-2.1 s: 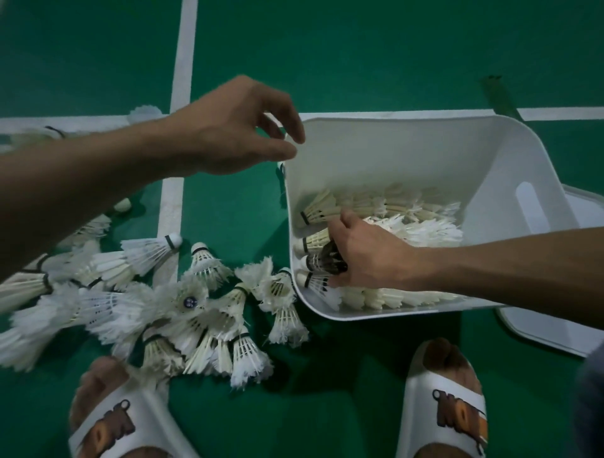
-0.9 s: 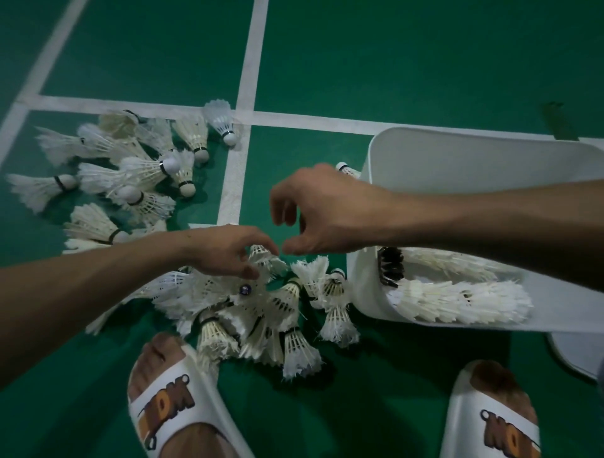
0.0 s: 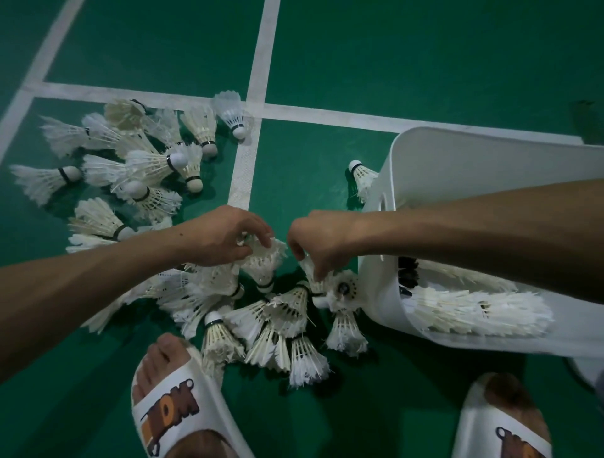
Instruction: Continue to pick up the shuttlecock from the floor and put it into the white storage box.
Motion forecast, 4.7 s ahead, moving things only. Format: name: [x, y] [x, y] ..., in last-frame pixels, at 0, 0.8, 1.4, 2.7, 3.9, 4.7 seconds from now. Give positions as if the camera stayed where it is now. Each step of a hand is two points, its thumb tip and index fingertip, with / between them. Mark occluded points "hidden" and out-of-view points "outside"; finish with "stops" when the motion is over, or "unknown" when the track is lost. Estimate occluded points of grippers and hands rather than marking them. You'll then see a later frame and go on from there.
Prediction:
frayed white shuttlecock: [263, 263] [385, 104] [475, 176] [462, 208] [479, 202] [481, 201]
white shuttlecock with black band: [314, 272] [478, 107] [487, 266] [461, 270] [473, 264] [444, 274]
left hand: [252, 247]/[270, 245] [360, 101]/[397, 64] [457, 159]/[489, 151] [446, 189]/[468, 181] [464, 199]/[467, 182] [465, 203]/[470, 186]
right hand: [312, 278]/[305, 257] [487, 111]/[505, 53] [475, 267]/[489, 249] [471, 274]/[484, 232] [459, 265]/[466, 233] [434, 297]/[442, 258]

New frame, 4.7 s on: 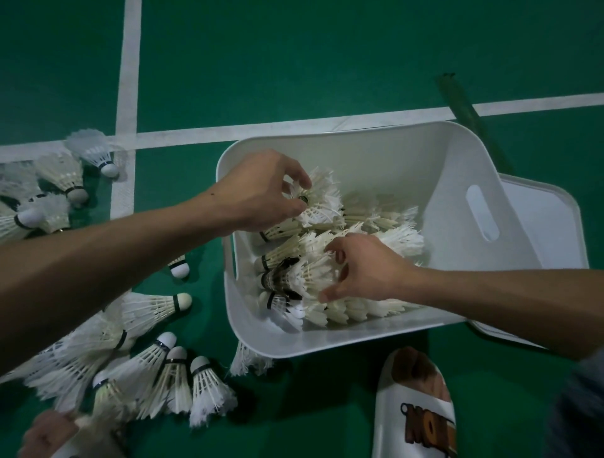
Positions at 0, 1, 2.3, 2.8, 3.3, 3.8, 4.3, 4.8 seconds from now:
frayed white shuttlecock: [321, 198] [359, 223] [328, 269] [330, 266] hidden hidden hidden hidden
worn white shuttlecock with black band: [177, 264] [177, 264] [177, 264] [177, 264] [177, 264] [177, 264] [133, 267] [156, 246]
bright white shuttlecock with green band: [79, 290] [79, 290] [79, 290] [79, 290] [79, 290] [79, 290] [79, 290] [122, 284]
left hand: [309, 203]/[315, 184] [333, 231]/[336, 195] [312, 273]/[329, 251] [316, 250]/[327, 228] [167, 218]/[173, 188] [98, 289]/[98, 254] [155, 299]/[152, 260] [163, 323]/[169, 270]
right hand: [314, 298]/[327, 254] [350, 244]/[348, 204] [332, 293]/[337, 255] [335, 268]/[343, 221] [202, 189]/[211, 153] [122, 266]/[123, 226] [167, 266]/[153, 243] [181, 233]/[169, 225]

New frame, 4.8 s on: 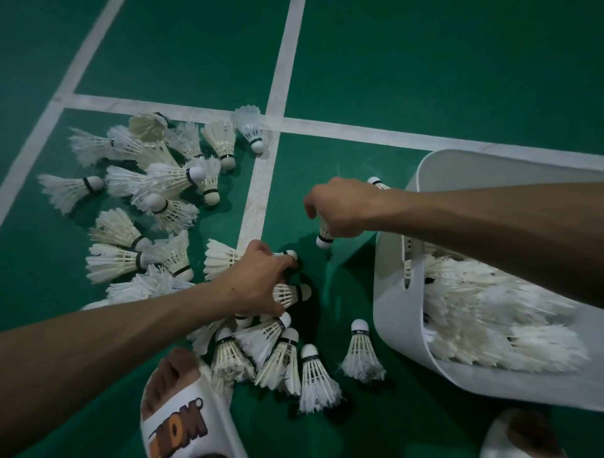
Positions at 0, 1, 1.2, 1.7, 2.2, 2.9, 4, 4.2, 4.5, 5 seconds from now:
worn white shuttlecock with black band: [327, 233] [576, 153] outside [577, 302] [516, 318] [524, 315] hidden hidden hidden hidden
cream shuttlecock with green band: [289, 295] [506, 129] outside [579, 229] [569, 233] [571, 220] [545, 224] [543, 233] [541, 239] [539, 242]
bright white shuttlecock with green band: [281, 259] outside outside outside outside outside outside outside outside outside
off-white shuttlecock with black band: hidden [434, 225] [590, 250] [521, 279] [515, 281] [516, 275] [578, 280] [563, 283] [557, 298] [563, 302]
white feather shuttlecock with dark band: [225, 258] [410, 130] [492, 235] [416, 305] stops
left hand: [289, 303]/[299, 254] [492, 162]/[491, 109] outside [569, 255]/[561, 219] [570, 260]/[549, 224] [558, 242]/[548, 214] [538, 245]/[525, 219] [536, 252]/[526, 226] [538, 256]/[524, 230] [536, 259]/[522, 234]
right hand: [330, 225]/[315, 213] [571, 168]/[585, 114] [599, 226]/outside [579, 317]/[582, 282] [512, 332]/[525, 293] [540, 299]/[561, 272] [554, 296]/[554, 266] [547, 279]/[553, 293] [554, 299]/[555, 288] [542, 318]/[545, 280]

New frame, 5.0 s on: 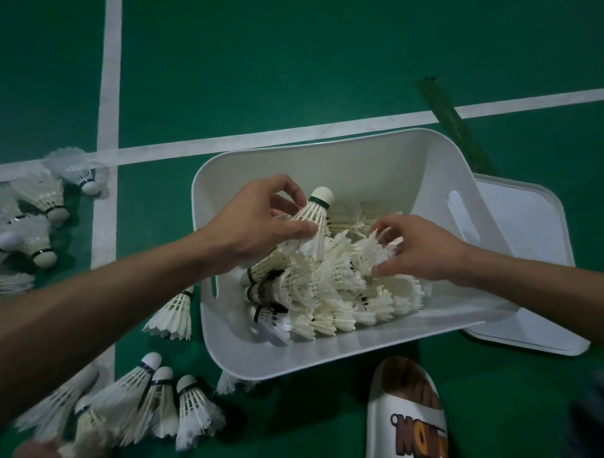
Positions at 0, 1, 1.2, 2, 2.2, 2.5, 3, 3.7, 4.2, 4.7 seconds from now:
cream shuttlecock with green band: [312, 213] [327, 224] [337, 219] [389, 228] [399, 259] [383, 267] [377, 263] hidden hidden hidden
bright white shuttlecock with green band: [312, 246] hidden hidden [316, 228] [316, 233] [319, 235] [318, 236] [376, 243] [397, 224] [400, 230]
off-white shuttlecock with black band: [372, 255] [359, 272] hidden hidden hidden hidden hidden hidden hidden hidden
left hand: [320, 229]/[307, 209] [338, 244]/[327, 219] [347, 239]/[339, 211] [308, 235]/[320, 215] [311, 233]/[320, 219] [315, 233]/[321, 222] [311, 234]/[321, 225] [379, 224]/[369, 217] [368, 291]/[390, 253] [344, 285]/[382, 253]
right hand: [366, 274]/[364, 238] [346, 249]/[357, 234] [340, 237]/[342, 233] [388, 240]/[389, 224] [403, 266]/[391, 246] [366, 287]/[362, 245] [381, 284]/[374, 245] [369, 271]/[367, 204] [388, 235]/[375, 195] [386, 226]/[383, 198]

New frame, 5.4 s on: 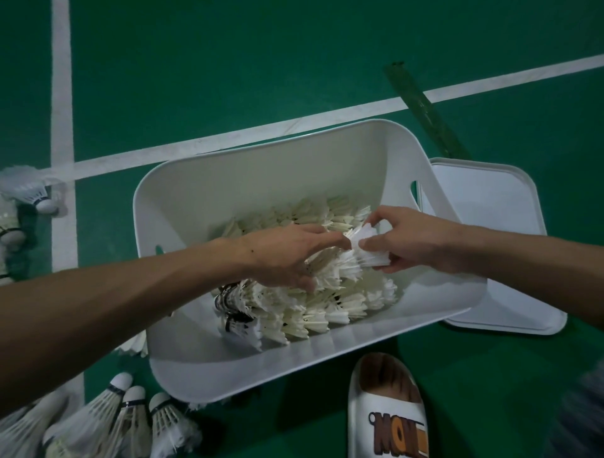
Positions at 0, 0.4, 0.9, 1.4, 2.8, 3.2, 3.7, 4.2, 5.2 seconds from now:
bright white shuttlecock with green band: [369, 245] [365, 253] [358, 258] hidden hidden hidden hidden hidden hidden
white feather shuttlecock with dark band: [134, 344] [134, 344] [134, 344] [134, 344] [129, 346] [145, 317] [140, 312] [134, 315] [12, 226]
bunch of white shuttlecocks: [110, 418] [110, 418] [110, 418] [110, 418] [110, 418] [110, 418] [95, 442] [113, 447] outside
left hand: [318, 288]/[352, 244] [308, 315]/[362, 246] [297, 302]/[353, 250] [303, 266]/[323, 217] [74, 395]/[86, 352] [107, 402]/[120, 350] [104, 426]/[132, 359] [119, 451]/[153, 388] outside/[21, 296]
right hand: [357, 244]/[360, 231] [363, 279]/[351, 229] [362, 287]/[350, 229] [314, 252]/[314, 198] [114, 364]/[134, 337] [116, 333]/[144, 311] [121, 321]/[137, 304] [118, 319]/[132, 307] [39, 242]/[3, 168]

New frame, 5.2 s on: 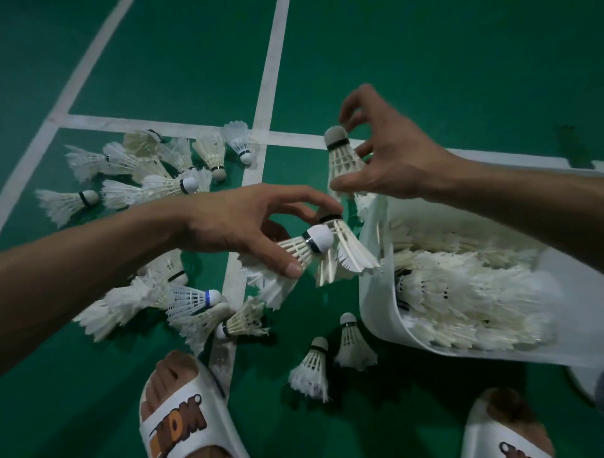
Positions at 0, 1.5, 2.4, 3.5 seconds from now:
white feather shuttlecock with dark band: [345, 165] [572, 264] [572, 265] [502, 244]
bunch of white shuttlecocks: [311, 255] [553, 282] [539, 281] [501, 226]
left hand: [295, 276]/[345, 215] [540, 285]/[575, 285] [522, 283]/[559, 281] [474, 237]/[503, 226]
right hand: [331, 182]/[341, 124] [586, 276]/[577, 248] [584, 271]/[565, 239] [489, 250]/[478, 220]

